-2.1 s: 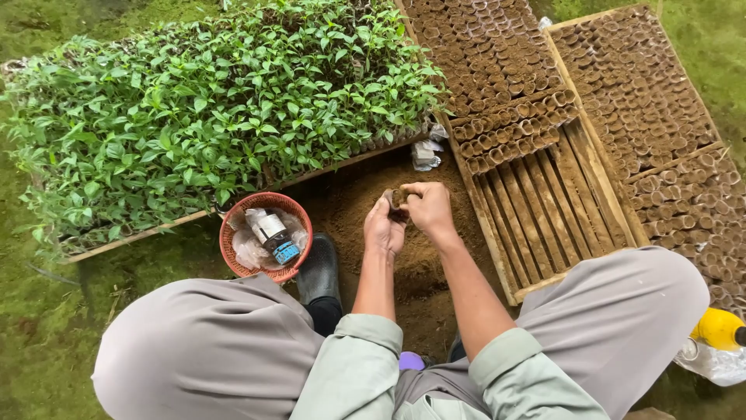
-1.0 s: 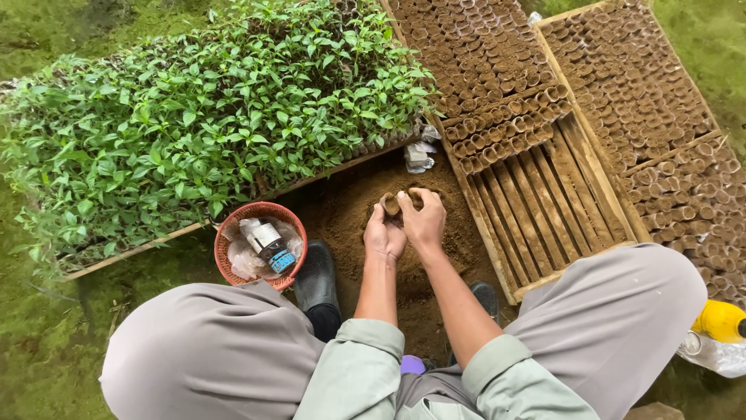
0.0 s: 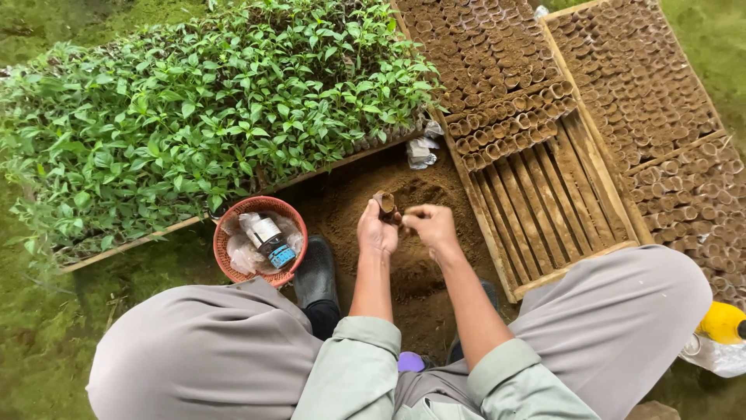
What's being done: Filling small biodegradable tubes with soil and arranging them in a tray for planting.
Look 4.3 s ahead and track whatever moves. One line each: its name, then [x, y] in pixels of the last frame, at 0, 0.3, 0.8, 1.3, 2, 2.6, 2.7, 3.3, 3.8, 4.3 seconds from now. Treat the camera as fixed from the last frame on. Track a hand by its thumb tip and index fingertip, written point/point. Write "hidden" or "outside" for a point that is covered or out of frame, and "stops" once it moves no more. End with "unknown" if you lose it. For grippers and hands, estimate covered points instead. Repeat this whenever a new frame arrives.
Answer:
small soil-filled planting tube: [386, 205] [388, 206] [388, 205] [398, 204] [491, 179] [577, 125] [572, 122] [568, 118] [574, 113] [579, 99]
left hand: [370, 198]/[379, 196] [374, 199]/[380, 194] [378, 197]/[384, 192] [381, 199]/[388, 195] [463, 179]/[464, 179] [522, 174]/[516, 175] [524, 171]/[517, 174] [526, 172]/[520, 178] [524, 173]/[514, 177] [507, 176]/[501, 182]
right hand: [404, 221]/[408, 210] [397, 202]/[393, 193] [395, 197]/[403, 191] [400, 200]/[414, 194] [479, 185]/[481, 180] [558, 146]/[560, 143] [554, 143]/[555, 140] [544, 139]/[544, 135] [551, 133]/[549, 133] [560, 137]/[563, 140]

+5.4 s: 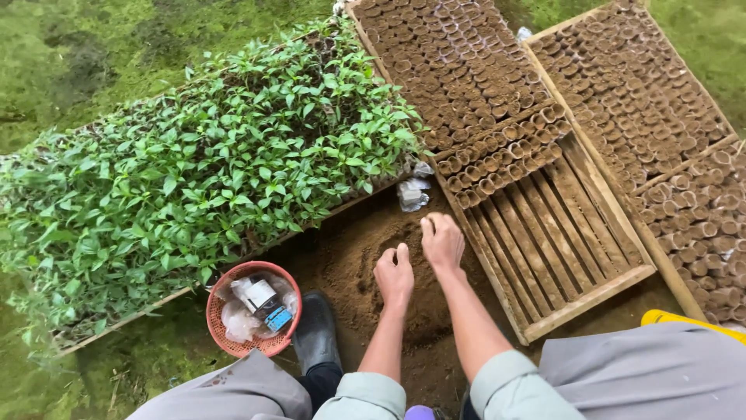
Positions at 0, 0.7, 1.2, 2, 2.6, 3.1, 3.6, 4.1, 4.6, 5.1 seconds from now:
small translucent planting tube: hidden [423, 171] [423, 213] [437, 244] [435, 250] [421, 245] [420, 261] [417, 257] [421, 251] [418, 258]
left hand: [403, 245]/[406, 257] [396, 244]/[402, 246] [408, 236]/[404, 231] [428, 245]/[428, 244] [439, 263]/[430, 244] [425, 259]/[420, 260] [410, 255]/[396, 244] [406, 253]/[393, 247] [423, 268]/[413, 251] [417, 264]/[418, 261]
right hand: [423, 219]/[427, 220] [424, 171]/[428, 170] [425, 217]/[426, 208] [447, 237]/[447, 239] [444, 233]/[444, 246] [420, 249]/[424, 249] [426, 257]/[428, 261] [422, 266]/[423, 265] [426, 260]/[426, 258] [419, 262]/[421, 259]

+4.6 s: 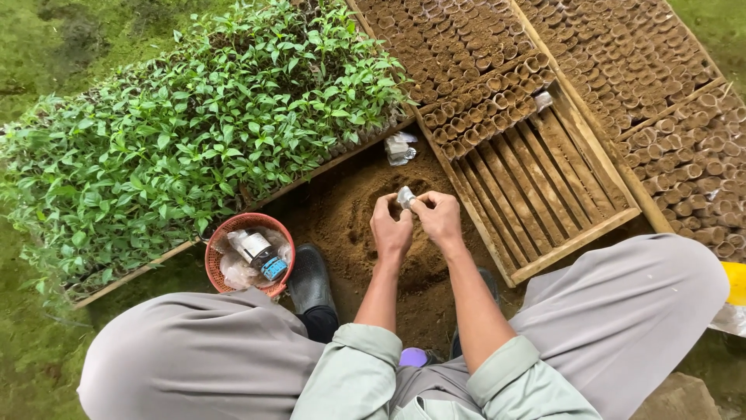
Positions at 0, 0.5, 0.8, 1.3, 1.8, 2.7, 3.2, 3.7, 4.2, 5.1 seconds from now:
small translucent planting tube: [404, 197] [402, 204] [399, 210] [388, 211] [379, 210] [383, 208] [392, 211] [389, 222] [391, 214] [377, 206]
left hand: [406, 213]/[397, 197] [401, 209]/[402, 207] [396, 213]/[396, 211] [384, 212]/[383, 211] [374, 211]/[373, 211] [385, 212]/[385, 212] [390, 213]/[390, 213] [373, 213]/[383, 220] [381, 205]/[385, 199] [364, 204]/[370, 197]
right hand: [409, 205]/[410, 204] [403, 207]/[405, 206] [402, 212]/[403, 212] [395, 239]/[408, 214] [399, 250]/[396, 248] [396, 209]/[396, 200] [399, 209]/[402, 203] [398, 212]/[404, 201] [392, 206]/[400, 203] [381, 247]/[380, 220]

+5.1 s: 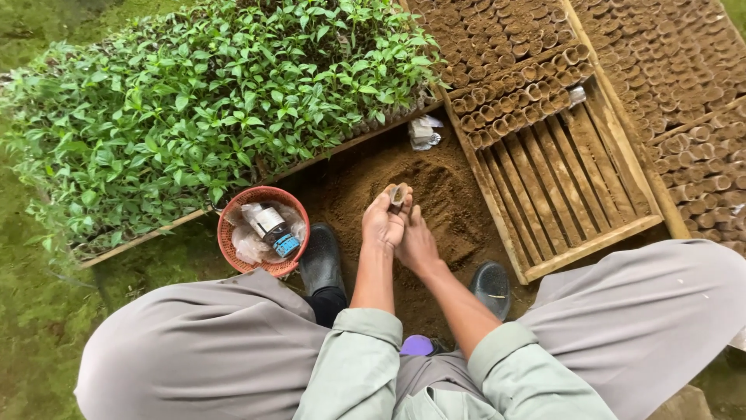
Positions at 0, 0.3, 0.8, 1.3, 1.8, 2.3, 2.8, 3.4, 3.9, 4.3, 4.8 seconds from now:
right hand: [397, 238]/[398, 210] [398, 248]/[400, 238] [421, 187]/[421, 182] [413, 185]/[410, 175] [413, 188]/[410, 177] [407, 201]/[406, 189] [403, 206]/[402, 197] [397, 207]/[397, 193] [410, 219]/[416, 202] [386, 247]/[393, 240] [424, 198]/[426, 189]

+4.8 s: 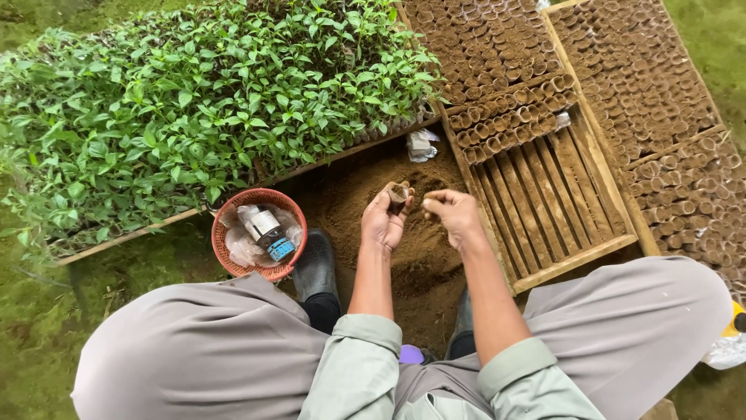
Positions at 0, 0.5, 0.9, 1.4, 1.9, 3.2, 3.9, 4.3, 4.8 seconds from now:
left hand: [382, 192]/[390, 183] [389, 193]/[394, 183] [391, 193]/[395, 183] [392, 193]/[396, 182] [397, 193]/[396, 182] [379, 188]/[391, 182] [391, 189]/[399, 181] [397, 186]/[405, 180] [397, 185]/[404, 181]
right hand: [427, 202]/[429, 194] [419, 190]/[412, 178] [417, 195]/[406, 187] [418, 193]/[407, 184] [413, 203]/[410, 199] [409, 239]/[405, 232] [416, 193]/[408, 182] [406, 187]/[415, 180] [404, 191]/[414, 181]

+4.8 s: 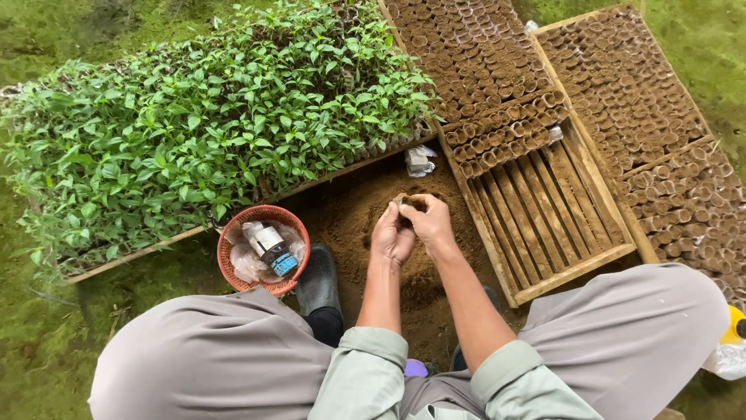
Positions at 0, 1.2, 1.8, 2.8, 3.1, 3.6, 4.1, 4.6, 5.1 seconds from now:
small translucent planting tube: [403, 208] [395, 208] [396, 206] [435, 201] [473, 193] [548, 168] [552, 153] [539, 151] [534, 151]
left hand: [392, 201]/[399, 197] [378, 200]/[388, 198] [381, 200]/[389, 196] [425, 191]/[434, 187] [463, 182]/[470, 179] [532, 160]/[542, 146] [530, 155]/[538, 150] [522, 156]/[536, 151] [514, 169]/[526, 158]
right hand: [399, 207]/[408, 198] [409, 201]/[410, 192] [405, 197]/[409, 190] [438, 200]/[437, 195] [479, 190]/[478, 185] [557, 168]/[557, 167] [559, 153]/[559, 149] [542, 148]/[541, 144] [539, 147]/[537, 145]

